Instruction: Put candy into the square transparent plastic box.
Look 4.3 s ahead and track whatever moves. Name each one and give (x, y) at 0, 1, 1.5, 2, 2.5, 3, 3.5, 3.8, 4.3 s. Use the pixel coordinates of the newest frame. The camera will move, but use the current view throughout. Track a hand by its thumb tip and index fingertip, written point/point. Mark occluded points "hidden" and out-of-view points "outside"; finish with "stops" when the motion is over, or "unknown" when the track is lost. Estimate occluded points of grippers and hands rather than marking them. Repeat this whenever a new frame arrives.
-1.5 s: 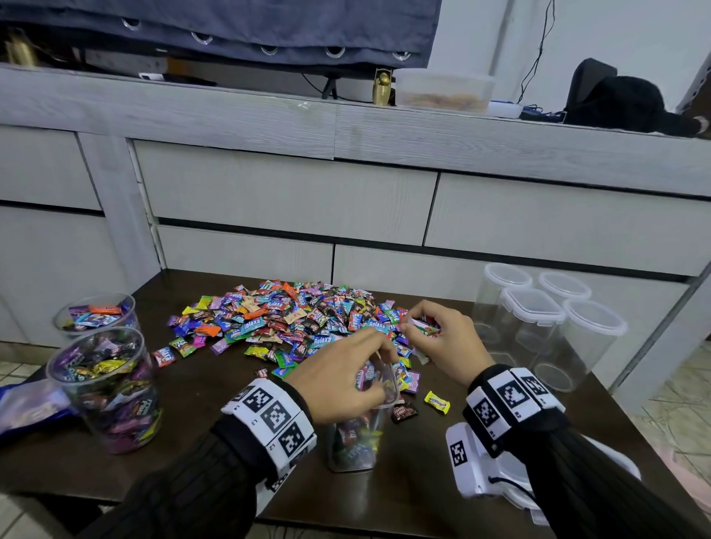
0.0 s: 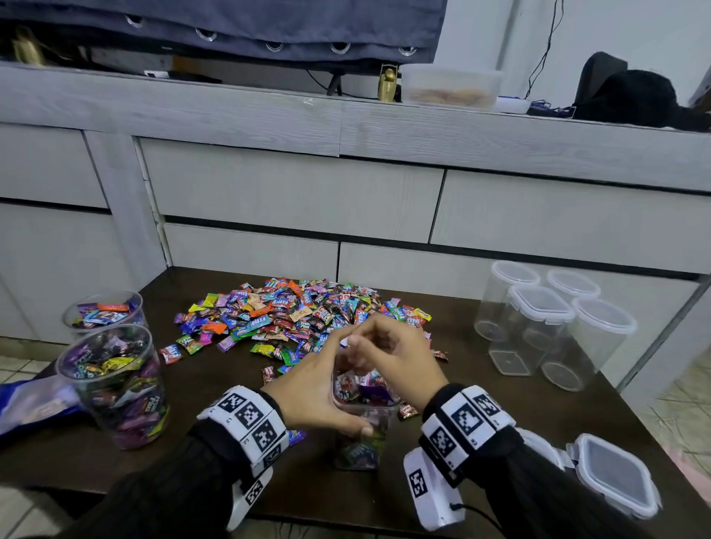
handful of wrapped candies: hidden hidden hidden hidden (326, 344) (321, 335) (358, 303) (378, 339) (384, 353)
handful of wrapped candies: hidden hidden hidden hidden (393, 345) (404, 346) (418, 305) (413, 307) (413, 309)
left hand: (370, 430)/(365, 327) (318, 404)/(294, 342) (336, 382)/(335, 324) (335, 363)/(328, 333) (346, 347)/(322, 335) (335, 330)/(317, 345) (379, 294)/(360, 311) (397, 335)/(386, 349) (399, 351)/(393, 349)
right hand: (349, 338)/(351, 342) (361, 381)/(388, 350) (348, 374)/(352, 322) (359, 366)/(357, 342) (386, 355)/(382, 340) (392, 358)/(396, 344) (398, 312)/(408, 303) (393, 313)/(403, 305) (391, 316)/(402, 309)

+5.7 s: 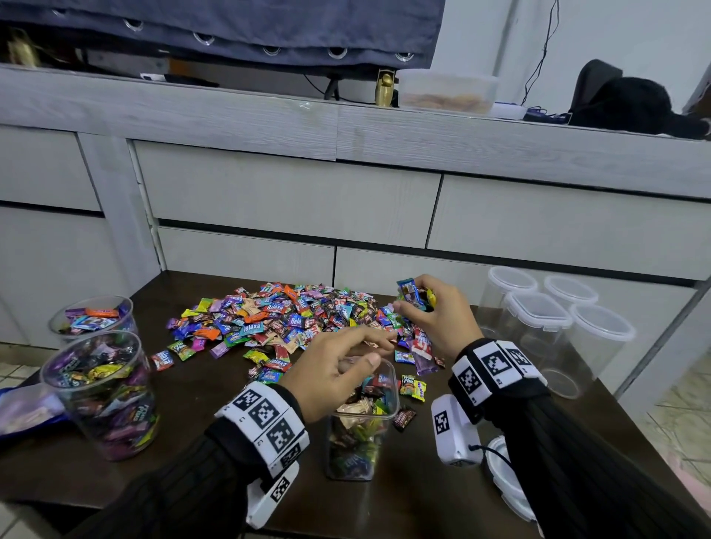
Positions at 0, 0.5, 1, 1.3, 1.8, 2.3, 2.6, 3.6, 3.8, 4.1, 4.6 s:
handful of wrapped candies: (414, 295) (374, 311) (357, 356) (356, 367) (357, 377) hidden hidden hidden hidden hidden hidden
left hand: (380, 350)/(391, 346) (370, 444)/(356, 325) (377, 421)/(365, 330) (373, 417)/(360, 320) (372, 418)/(362, 329) (371, 426)/(362, 335) (366, 428)/(357, 329) (363, 425)/(355, 356) stops
right hand: (392, 302)/(405, 298) (349, 313)/(360, 306) (342, 361)/(340, 349) (357, 376)/(340, 361) (353, 387)/(339, 335) (344, 388)/(326, 357) (348, 382)/(325, 375) (385, 383)/(395, 359) (356, 366)/(363, 347) (354, 372)/(350, 360) (388, 373)/(383, 376)

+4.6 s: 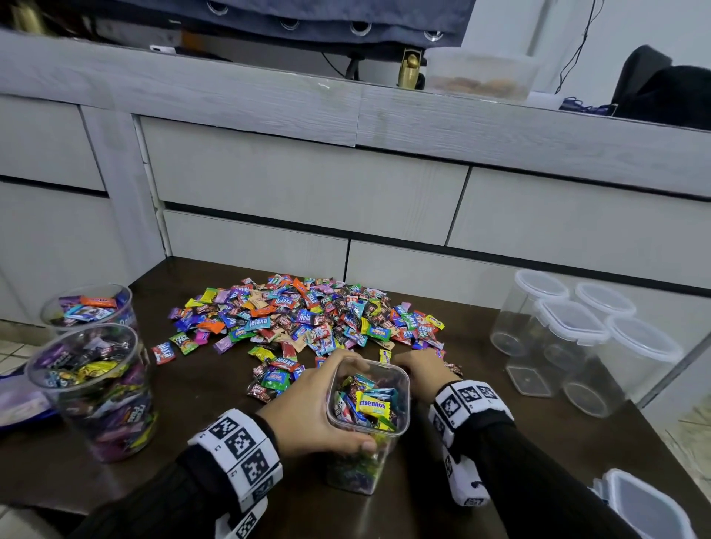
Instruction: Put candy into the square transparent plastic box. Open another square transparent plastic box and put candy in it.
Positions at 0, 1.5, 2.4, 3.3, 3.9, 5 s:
square transparent plastic box: (364, 426) (368, 429) (324, 423) (179, 440) (163, 408) (163, 408)
square transparent plastic box: (552, 350) (552, 350) (552, 350) (552, 350) (549, 358) (433, 428)
square clip-lock plastic lid: (571, 321) (571, 321) (571, 321) (571, 321) (565, 317) (441, 387)
left hand: (377, 443)/(370, 365) (387, 437)/(378, 363) (350, 418)/(358, 342) (254, 404)/(276, 335) (398, 481)/(402, 421) (396, 465)/(389, 370)
right hand: (402, 380)/(396, 382) (364, 394)/(355, 381) (408, 434)/(420, 398) (410, 432)/(419, 400) (536, 329)/(568, 293) (432, 429)/(447, 370)

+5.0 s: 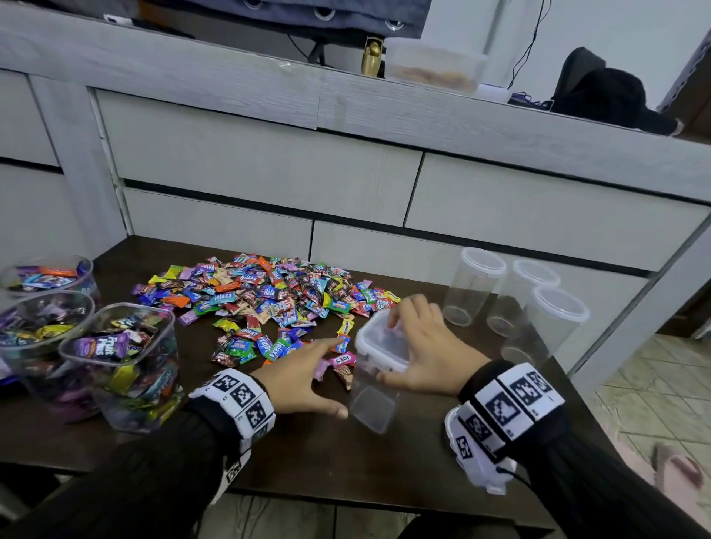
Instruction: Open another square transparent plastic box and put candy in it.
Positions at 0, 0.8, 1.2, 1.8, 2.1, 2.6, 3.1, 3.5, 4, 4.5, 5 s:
square transparent plastic box: (380, 380) (332, 388) (331, 386) (336, 385) (348, 399) (348, 395) (336, 386) (344, 386) (339, 373) (336, 392) (338, 394)
square clip-lock plastic lid: (384, 342) (338, 351) (337, 351) (344, 350) (355, 363) (355, 362) (344, 348) (351, 360) (343, 335) (344, 357) (346, 359)
left hand: (347, 412)/(345, 335) (336, 407)/(344, 351) (332, 409)/(341, 351) (350, 415)/(346, 338) (336, 406)/(337, 337) (353, 418)/(363, 361) (331, 398)/(321, 334) (337, 408)/(348, 358) (363, 388)/(343, 334) (351, 410)/(351, 351) (360, 414)/(363, 362)
right hand: (376, 378)/(391, 329) (319, 291)/(341, 321) (332, 307)/(334, 327) (349, 299)/(375, 329) (321, 311)/(355, 322) (339, 299)/(357, 322) (336, 327)/(360, 338) (346, 307)/(348, 328) (345, 294)/(373, 322) (322, 317)/(348, 333) (330, 308)/(340, 332)

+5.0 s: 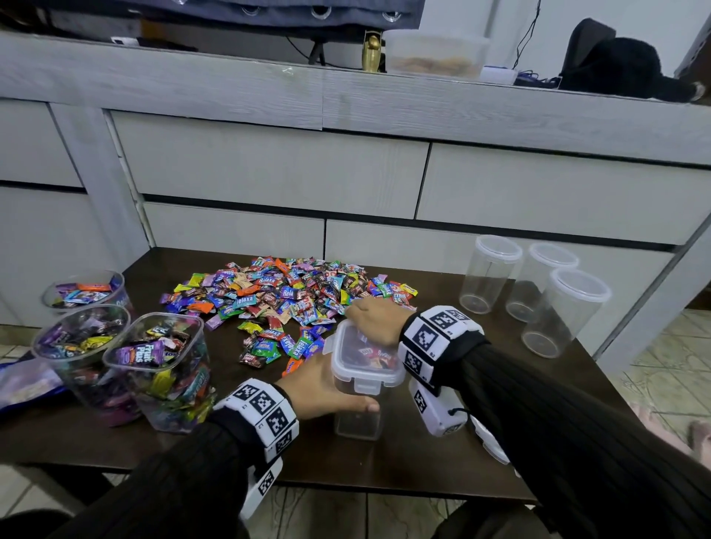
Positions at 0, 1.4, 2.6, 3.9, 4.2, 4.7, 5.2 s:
square clip-lock plastic lid: (368, 353) (583, 427) (602, 421) stops
handful of wrapped candies: hidden hidden hidden (323, 307) (322, 301) (320, 264) (378, 309)
handful of wrapped candies: hidden hidden hidden (369, 306) (381, 303) (406, 283) (410, 280)
left hand: (386, 405)/(385, 355) (378, 408)/(361, 348) (326, 348)/(289, 306) (332, 305)/(319, 300) (331, 299)/(321, 287) (326, 261)/(319, 278) (391, 300)/(390, 303)
right hand: (349, 305)/(360, 327) (552, 431)/(568, 387) (363, 339)/(392, 302) (363, 314)/(364, 298) (372, 310)/(379, 304) (391, 282)/(395, 283) (390, 279)/(396, 284)

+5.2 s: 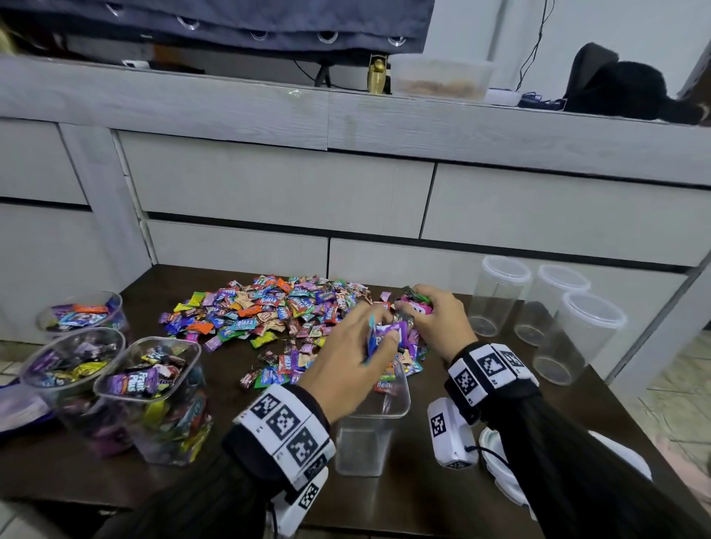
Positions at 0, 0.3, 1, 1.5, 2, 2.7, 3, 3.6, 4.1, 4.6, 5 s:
square transparent plastic box: (368, 425) (368, 425) (368, 425) (368, 425) (368, 425) (368, 425) (363, 406) (360, 394) stops
handful of wrapped candies: (383, 337) (387, 357) (392, 372) (394, 364) (383, 362) (382, 373) hidden hidden hidden hidden hidden
handful of wrapped candies: (416, 303) (419, 305) (417, 304) (413, 306) (410, 307) (410, 307) (413, 282) (363, 303) (361, 298) (367, 324) (364, 334)
left hand: (397, 328)/(396, 330) (400, 353)/(397, 352) (403, 380)/(395, 353) (389, 373)/(385, 359) (369, 340)/(383, 322) (401, 372)/(396, 359) (404, 372)/(403, 335) (378, 407)/(354, 323) (381, 401)/(358, 328) (380, 402)/(360, 333) (379, 400)/(361, 336)
right hand: (395, 302)/(401, 307) (399, 305)/(408, 311) (396, 303)/(402, 306) (394, 304)/(401, 304) (391, 306)/(398, 306) (392, 306)/(398, 309) (393, 280)/(399, 287) (341, 300)/(351, 307) (340, 292)/(344, 300) (349, 320)/(352, 334) (348, 333)/(343, 329)

